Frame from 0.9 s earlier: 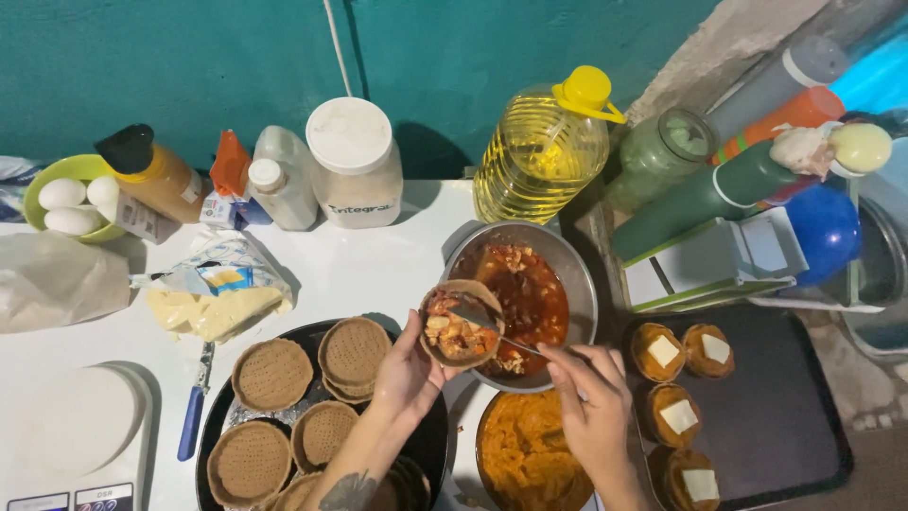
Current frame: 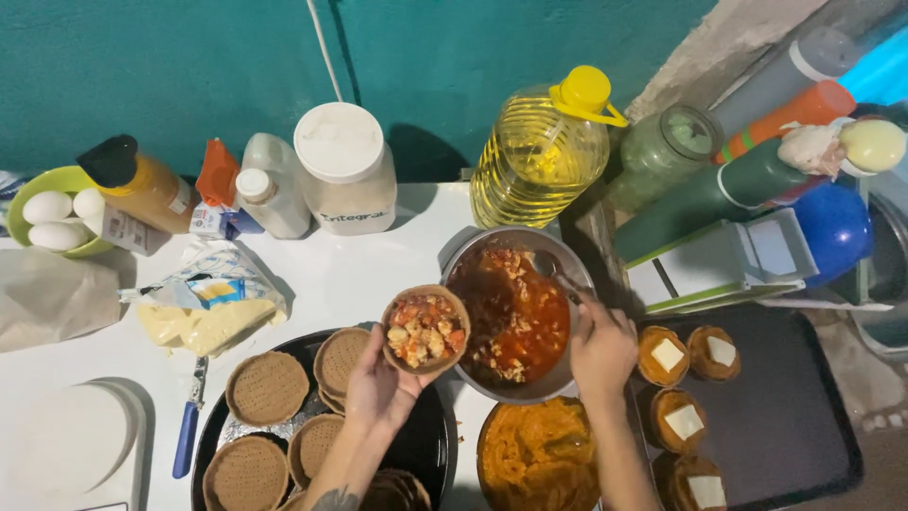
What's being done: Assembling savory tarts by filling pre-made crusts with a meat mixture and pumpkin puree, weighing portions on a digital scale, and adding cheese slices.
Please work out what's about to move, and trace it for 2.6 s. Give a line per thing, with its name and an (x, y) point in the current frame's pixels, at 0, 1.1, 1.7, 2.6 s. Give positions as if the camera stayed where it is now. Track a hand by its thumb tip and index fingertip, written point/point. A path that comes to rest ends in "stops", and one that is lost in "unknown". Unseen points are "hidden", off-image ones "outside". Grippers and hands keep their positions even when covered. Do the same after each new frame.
tart crust with meat filling: (426, 329) (407, 337) (427, 360) (145, 447)
metal spoon: (569, 288) (506, 306) (493, 364) (125, 490)
left hand: (378, 328)/(412, 314) (355, 342)/(392, 331) (371, 364)/(409, 353) (69, 466)/(139, 437)
right hand: (585, 313)/(583, 297) (532, 329)/(528, 316) (529, 387)/(525, 365) (183, 503)/(169, 486)

